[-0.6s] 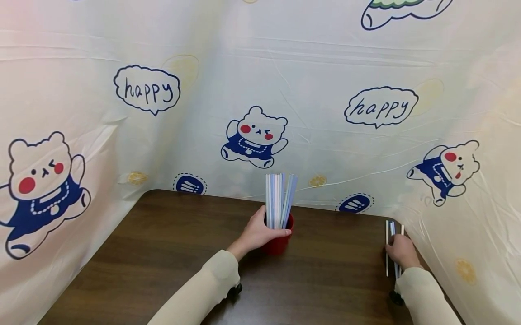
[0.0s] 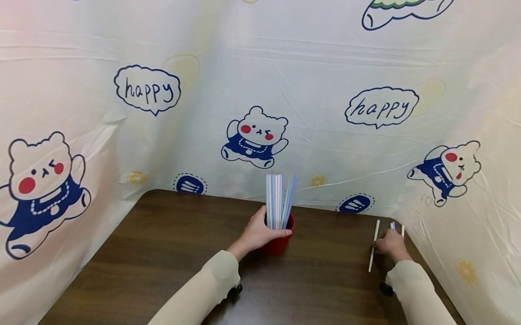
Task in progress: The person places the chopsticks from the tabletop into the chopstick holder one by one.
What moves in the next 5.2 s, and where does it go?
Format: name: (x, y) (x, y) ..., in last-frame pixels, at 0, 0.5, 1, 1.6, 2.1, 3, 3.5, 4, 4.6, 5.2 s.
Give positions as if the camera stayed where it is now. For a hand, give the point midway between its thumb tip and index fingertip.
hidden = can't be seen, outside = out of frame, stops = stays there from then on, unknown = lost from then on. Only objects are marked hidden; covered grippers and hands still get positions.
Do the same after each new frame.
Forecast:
pale green straw (chopstick): (374, 246) (355, 241) (338, 220) (326, 183) (306, 186) (298, 198) (289, 205) (288, 204) hidden hidden
right hand: (372, 245) (350, 242) (331, 220) (317, 184) (296, 189) (289, 205) (281, 212) (283, 209) (311, 202) (356, 222)

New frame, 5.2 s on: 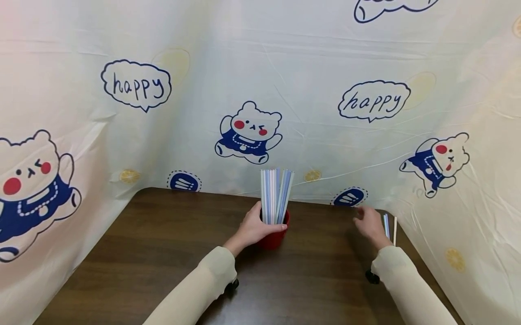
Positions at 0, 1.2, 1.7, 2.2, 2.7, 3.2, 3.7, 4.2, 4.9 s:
light blue straw (chopstick): (387, 235) (387, 235) (388, 244) (377, 245) (359, 244) (340, 222) (327, 187) (307, 179) (299, 191)
right hand: (350, 216) (383, 241) (382, 241) (375, 241) (355, 242) (334, 221) (320, 188) (301, 180) (291, 195)

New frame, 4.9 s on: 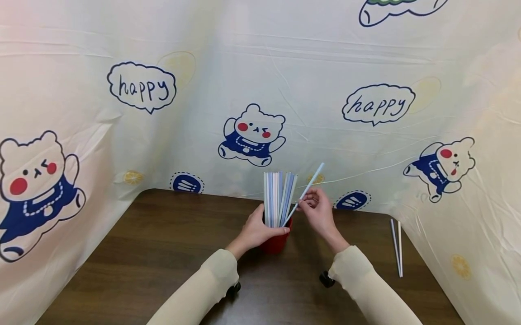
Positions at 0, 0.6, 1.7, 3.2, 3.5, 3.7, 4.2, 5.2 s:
light blue straw (chopstick): (304, 194) (293, 197) hidden hidden hidden hidden hidden hidden
pinkish white straw (chopstick): (401, 248) (401, 248) (401, 248) (404, 249) (401, 249) (397, 249) (394, 249) (375, 245)
lavender blue straw (chopstick): (396, 247) (396, 247) (396, 247) (396, 247) (405, 250) (400, 250) (395, 250) (371, 242)
right hand: (294, 198) (284, 205) (327, 199) (396, 251) (395, 252) (391, 253) (383, 251) (366, 245)

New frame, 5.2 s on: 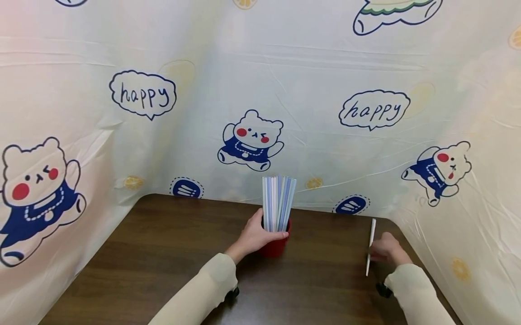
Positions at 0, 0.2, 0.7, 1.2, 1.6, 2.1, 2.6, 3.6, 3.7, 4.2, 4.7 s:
pinkish white straw (chopstick): (370, 246) (365, 235) (344, 207) (325, 189) (316, 188) (305, 197) (293, 199) (289, 206) stops
right hand: (366, 249) (358, 240) (334, 212) (313, 197) (301, 196) (291, 206) (281, 213) (280, 214) (279, 214) (289, 210) (329, 206)

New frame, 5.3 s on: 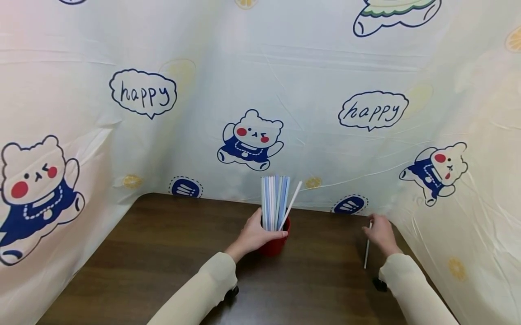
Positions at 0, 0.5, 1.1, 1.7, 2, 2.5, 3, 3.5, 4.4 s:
lavender blue straw (chopstick): (368, 245) (368, 246) (368, 247) (349, 242) (340, 237) (329, 202) (318, 189) (307, 197) (298, 207)

